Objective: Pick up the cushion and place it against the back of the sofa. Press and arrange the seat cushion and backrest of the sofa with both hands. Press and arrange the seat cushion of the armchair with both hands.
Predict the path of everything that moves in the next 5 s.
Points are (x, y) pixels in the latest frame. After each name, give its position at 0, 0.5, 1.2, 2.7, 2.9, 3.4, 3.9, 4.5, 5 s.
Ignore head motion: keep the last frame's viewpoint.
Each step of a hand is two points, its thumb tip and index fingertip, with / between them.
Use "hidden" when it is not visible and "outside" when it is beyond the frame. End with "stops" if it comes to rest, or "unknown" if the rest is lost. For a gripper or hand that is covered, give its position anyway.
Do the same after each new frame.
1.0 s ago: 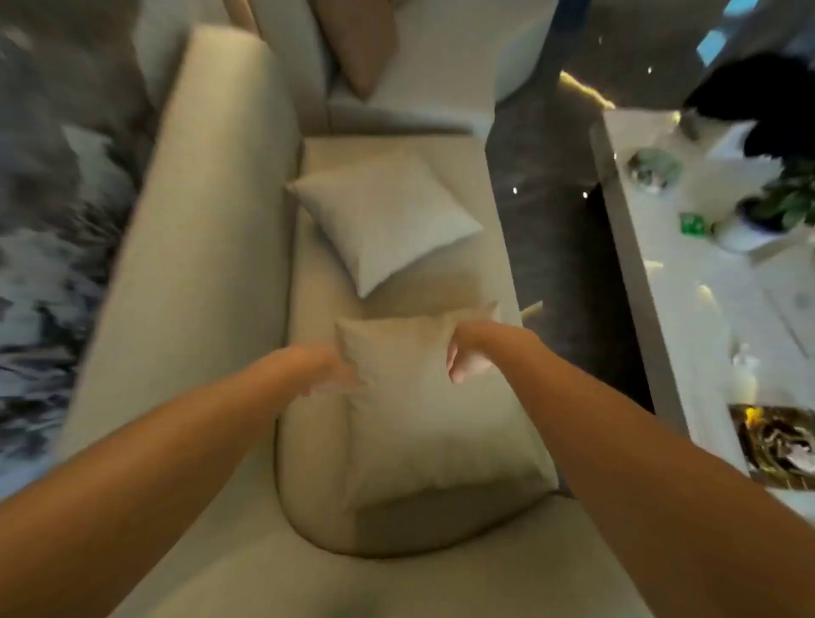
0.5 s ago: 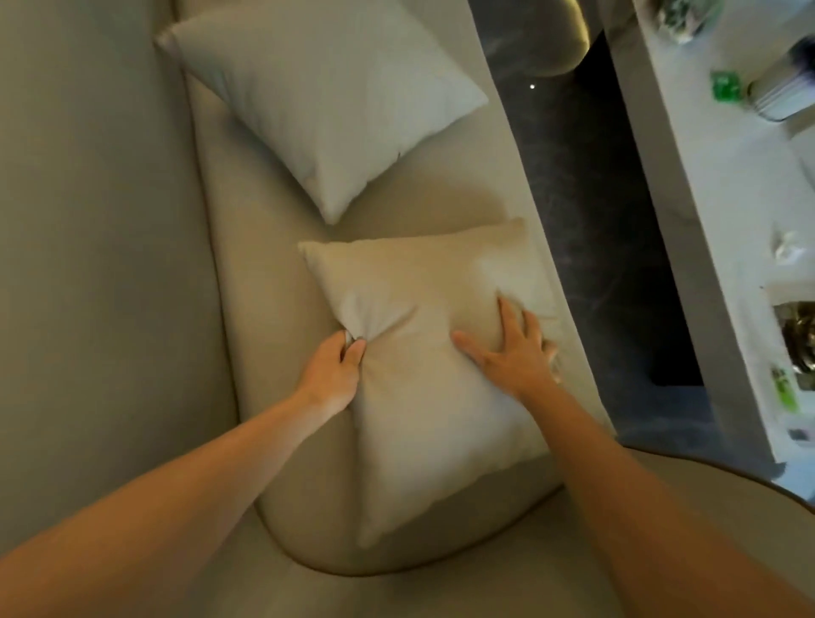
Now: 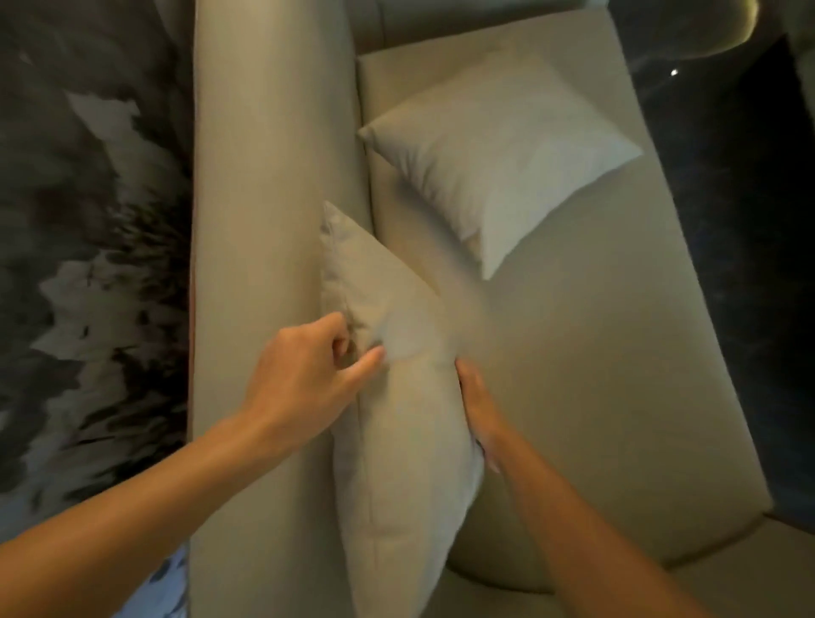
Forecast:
cream square cushion: (397, 408) (375, 391) stops
cream square cushion: (499, 150) (488, 152) (373, 86) (393, 65) stops
curved cream sofa section: (497, 344) (497, 344) (497, 344) outside outside outside outside outside outside
left hand: (385, 346)/(333, 363) (465, 186)/(444, 214) (353, 53)/(334, 59) outside outside outside/(278, 577) (252, 596)/(237, 520) outside unknown
right hand: (456, 359)/(454, 354) (509, 172)/(554, 164) (404, 128)/(391, 171) outside outside outside outside/(386, 594) outside unknown

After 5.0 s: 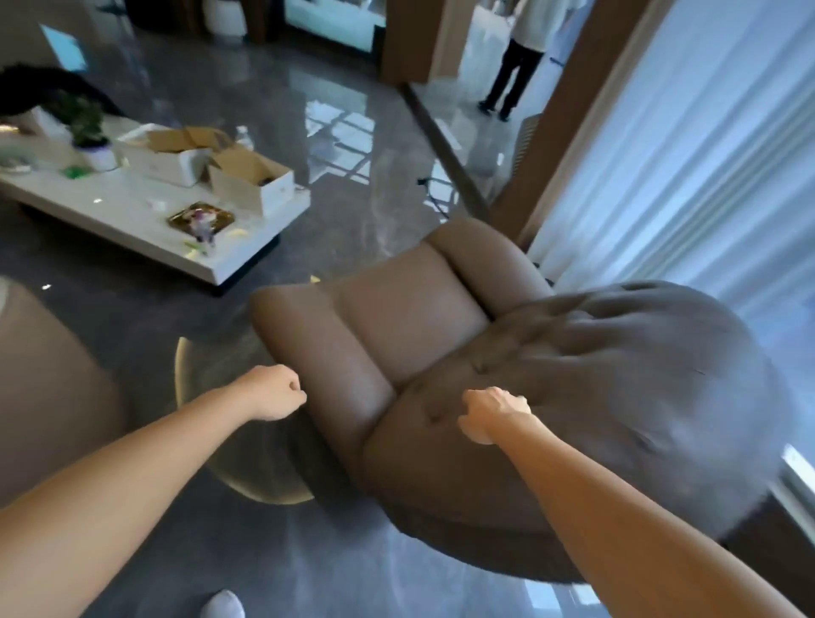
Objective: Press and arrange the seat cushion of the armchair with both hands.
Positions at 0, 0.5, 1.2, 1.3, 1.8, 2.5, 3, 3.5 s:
brown padded armchair: (497, 376) (558, 385) (644, 350) (653, 346) (654, 313) (661, 282) (664, 295) (679, 309)
left hand: (304, 392)/(295, 406) (613, 414)/(569, 386) (682, 376)/(618, 351) (695, 370)/(629, 348) (694, 329)/(637, 320) (696, 304)/(653, 300) (691, 322)/(653, 317) (705, 339)/(666, 340)
right hand: (462, 417)/(467, 409) (636, 397)/(625, 371) (674, 325)/(650, 312) (680, 320)/(653, 307) (669, 285)/(642, 274) (665, 263)/(636, 256) (668, 278)/(639, 270) (680, 291)/(652, 282)

